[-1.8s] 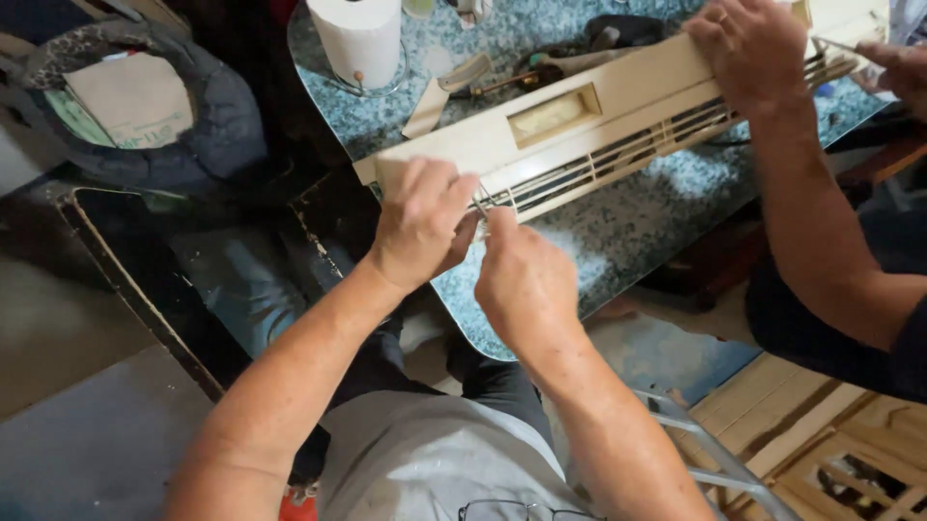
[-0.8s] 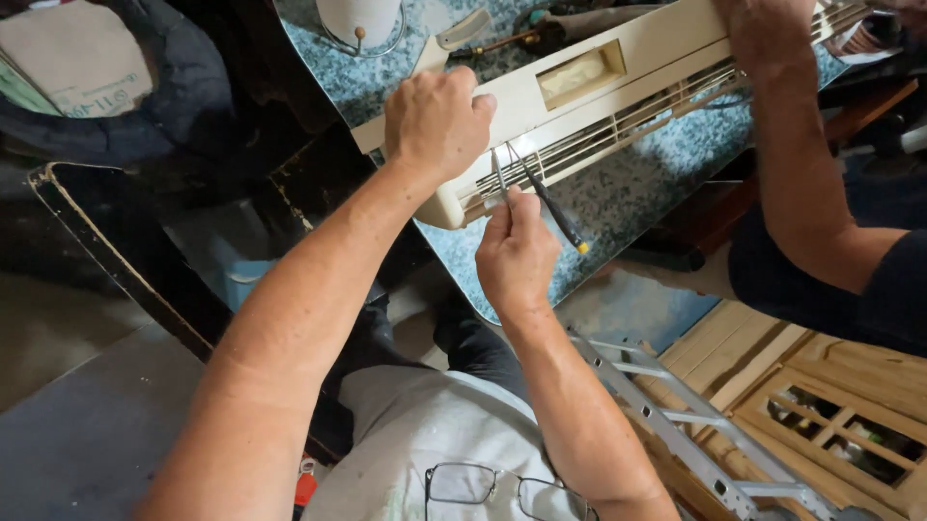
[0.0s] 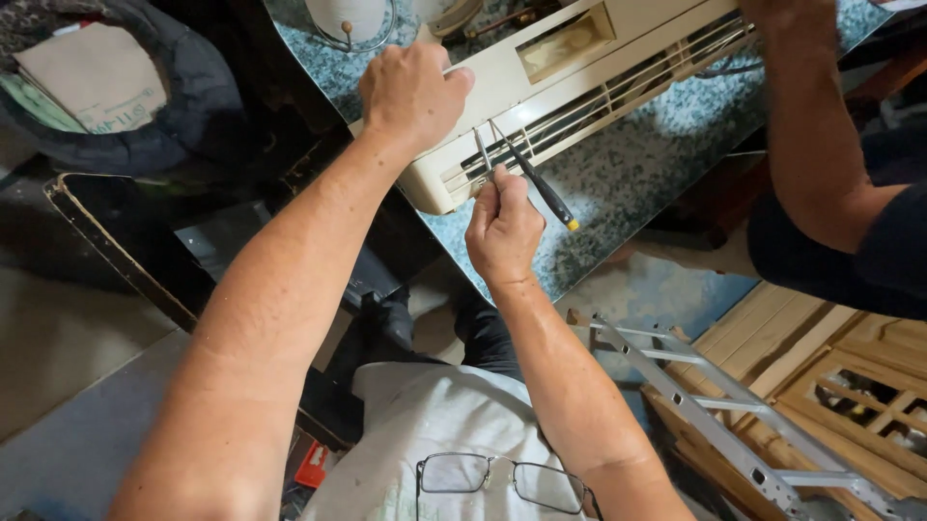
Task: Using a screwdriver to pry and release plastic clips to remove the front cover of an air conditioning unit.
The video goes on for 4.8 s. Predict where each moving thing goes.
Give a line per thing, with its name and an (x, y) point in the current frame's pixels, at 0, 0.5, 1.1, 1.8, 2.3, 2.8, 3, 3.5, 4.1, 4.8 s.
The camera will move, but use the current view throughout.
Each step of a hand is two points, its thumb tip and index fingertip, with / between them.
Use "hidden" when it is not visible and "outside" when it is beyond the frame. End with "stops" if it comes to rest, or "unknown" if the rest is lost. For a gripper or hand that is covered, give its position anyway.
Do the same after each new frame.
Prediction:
cream air conditioner cover: (616, 67) (593, 83) (543, 102) (554, 109) (559, 110) (616, 119) (625, 102) (662, 62) (651, 71) (669, 60)
clear-handled flat screwdriver: (488, 165) (489, 167) (502, 172) (490, 167) (492, 170) (501, 171) (507, 171) (513, 191) (524, 217) (526, 199)
black screwdriver with yellow cap: (542, 185) (542, 185) (542, 185) (542, 185) (542, 185) (542, 185) (542, 185) (542, 185) (542, 185) (524, 160)
left hand: (466, 69)/(434, 100) (462, 71)/(425, 95) (447, 67)/(412, 87) (446, 72)/(413, 86) (453, 77)/(421, 97) (481, 144)/(492, 118) (484, 171)/(507, 115) (494, 165)/(503, 130) (487, 156)/(457, 67) (501, 159)/(468, 67)
right hand: (488, 189)/(498, 170) (492, 188)/(494, 172) (497, 186)/(502, 174) (483, 198)/(494, 170) (487, 205)/(493, 176) (496, 199)/(503, 176) (500, 189)/(505, 173) (500, 193)/(508, 179) (517, 242)/(541, 195) (528, 183)/(510, 156)

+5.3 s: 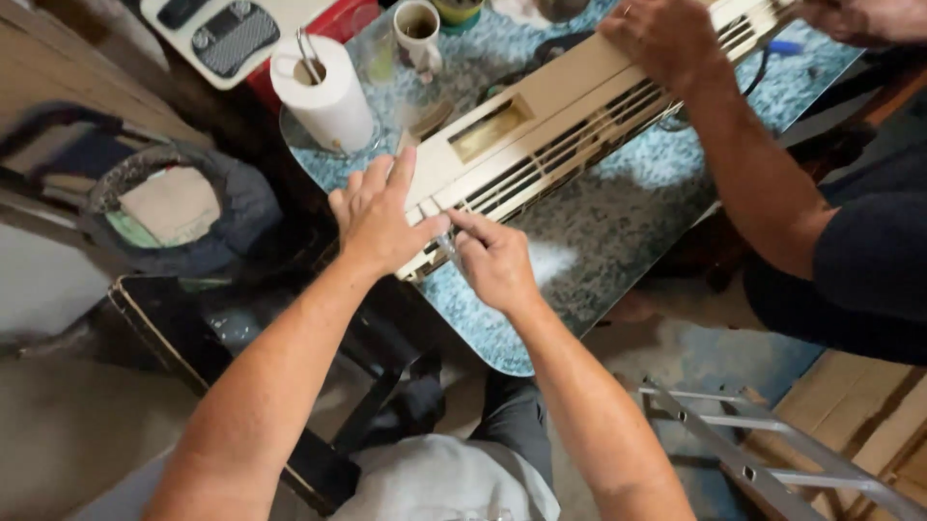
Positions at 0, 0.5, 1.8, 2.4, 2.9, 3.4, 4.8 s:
cream air conditioner cover: (587, 116) (576, 117) (561, 129) (555, 127) (554, 124) (551, 118) (547, 134)
clear-handled flat screwdriver: (450, 249) (450, 249) (454, 248) (457, 228) (460, 207) (460, 193) (463, 208)
black screwdriver with yellow cap: (448, 216) (445, 212) (477, 247) stops
left hand: (448, 225)/(409, 150) (449, 226)/(408, 146) (450, 214)/(412, 146) (427, 199)/(412, 143) (434, 204)/(413, 148) (440, 205)/(413, 147) (438, 214)/(415, 151)
right hand: (465, 237)/(450, 210) (461, 237)/(448, 213) (448, 279)/(469, 244) (479, 292)/(479, 279) (474, 212)/(470, 201) (472, 190)/(470, 191) (482, 235)/(473, 211)

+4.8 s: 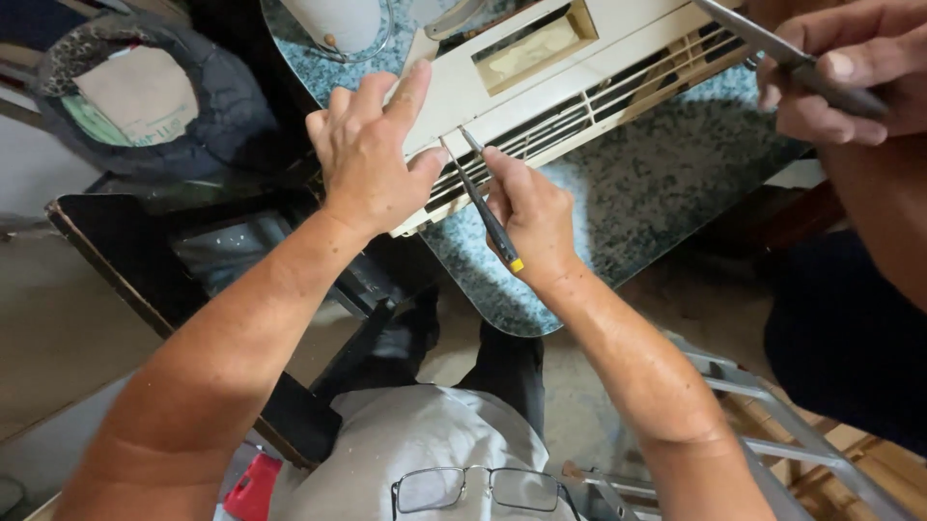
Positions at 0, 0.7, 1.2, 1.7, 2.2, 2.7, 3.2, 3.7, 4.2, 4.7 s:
cream air conditioner cover: (608, 61) (594, 85) (564, 89) (551, 77) (556, 79) (544, 90) (550, 94) (554, 91) (562, 89) (581, 63)
clear-handled flat screwdriver: (479, 151) (476, 153) (476, 141) (484, 128) (481, 125) (470, 138) (467, 141) (467, 144) (475, 137) (477, 127)
left hand: (447, 154)/(424, 65) (445, 158)/(424, 67) (409, 79)/(369, 100) (406, 56)/(374, 119) (405, 56)/(371, 118) (406, 56)/(373, 92) (409, 57)/(371, 112) stops
right hand: (499, 187)/(491, 156) (495, 198)/(488, 164) (507, 162)/(482, 149) (512, 139)/(487, 132) (508, 136)/(487, 128) (501, 168)/(482, 145) (493, 169)/(481, 146) (501, 176)/(484, 149) (496, 148)/(484, 144) (506, 133)/(480, 125)

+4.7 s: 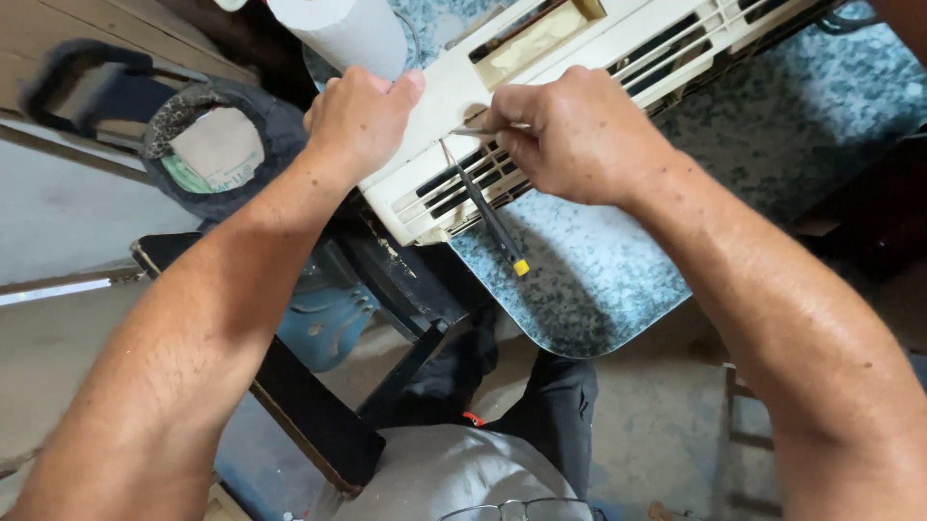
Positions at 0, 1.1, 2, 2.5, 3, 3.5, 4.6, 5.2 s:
cream air conditioner cover: (594, 51) (586, 82) (574, 88) (543, 100) (533, 105) (531, 102) (527, 96) (522, 97)
clear-handled flat screwdriver: (481, 133) (472, 151) (467, 149) (457, 153) (459, 162) (478, 179) (469, 200) (468, 202)
left hand: (415, 71)/(386, 134) (418, 72)/(387, 131) (413, 69)/(391, 129) (407, 72)/(391, 123) (406, 74)/(388, 112) (397, 69)/(381, 110) (413, 64)/(375, 72) (414, 57)/(380, 67)
right hand: (513, 135)/(485, 131) (496, 184)/(486, 154) (492, 182)/(483, 158) (476, 204)/(472, 159) (483, 212)/(473, 167) (495, 216)/(478, 195) (484, 214)/(473, 206) (480, 214)/(472, 204)

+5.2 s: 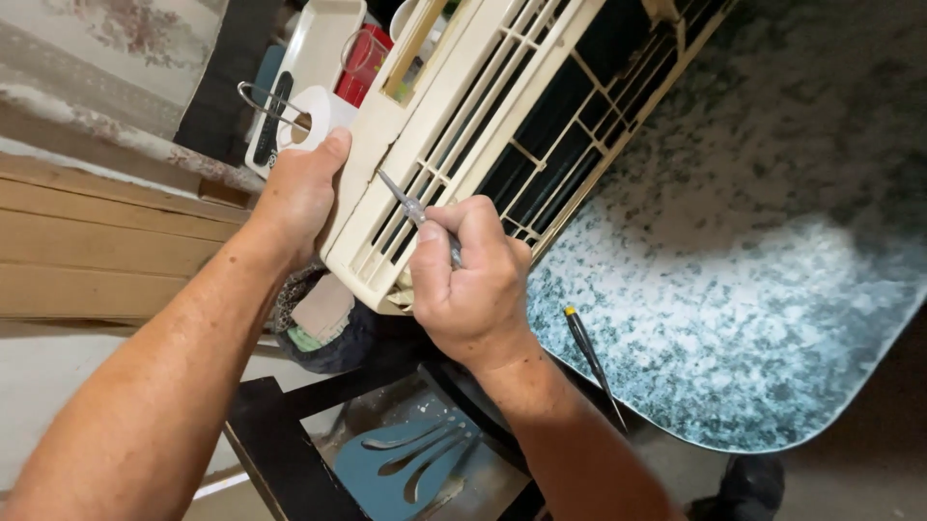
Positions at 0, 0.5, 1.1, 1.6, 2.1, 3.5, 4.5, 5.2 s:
cream air conditioner cover: (507, 116) outside outside outside outside outside outside outside
clear-handled flat screwdriver: (417, 214) (405, 179) (401, 119) (416, 124) (412, 157) (427, 162) (390, 187) (393, 184)
left hand: (362, 118)/(360, 154) (360, 131)/(370, 183) (337, 123)/(365, 180) (333, 118)/(370, 178) (337, 122)/(369, 178) (361, 118)/(375, 164) (361, 122)/(375, 172) (356, 122)/(367, 169)
right hand: (438, 224)/(428, 218) (421, 184)/(409, 167) (403, 121)/(400, 126) (424, 124)/(423, 126) (419, 165)/(400, 157) (417, 172)/(436, 157) (395, 191)/(409, 192) (396, 190)/(408, 186)

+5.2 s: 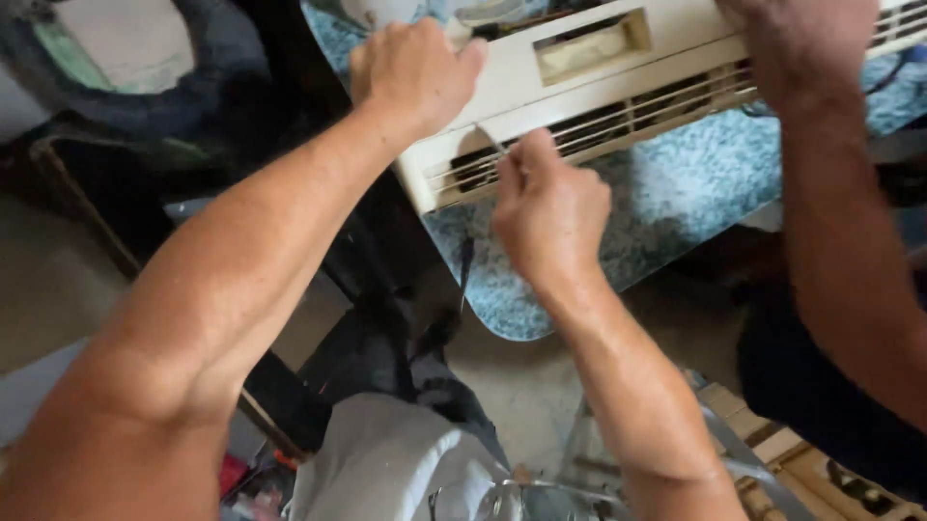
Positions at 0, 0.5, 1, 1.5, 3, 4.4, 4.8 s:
cream air conditioner cover: (669, 72) (683, 65) (686, 71) (675, 75) (684, 57) (685, 79) (679, 75)
clear-handled flat screwdriver: (507, 155) (500, 154) (497, 161) (496, 161) (494, 131) (496, 159) (491, 159)
left hand: (481, 39)/(434, 55) (478, 35)/(441, 88) (482, 39)/(440, 79) (481, 39)/(435, 64) (474, 38)/(446, 62) (476, 43)/(433, 58) (478, 42)/(429, 47)
right hand: (506, 160)/(520, 169) (498, 168)/(510, 159) (501, 175)/(505, 170) (499, 176)/(506, 168) (500, 133)/(521, 149) (494, 169)/(504, 172) (493, 171)/(499, 169)

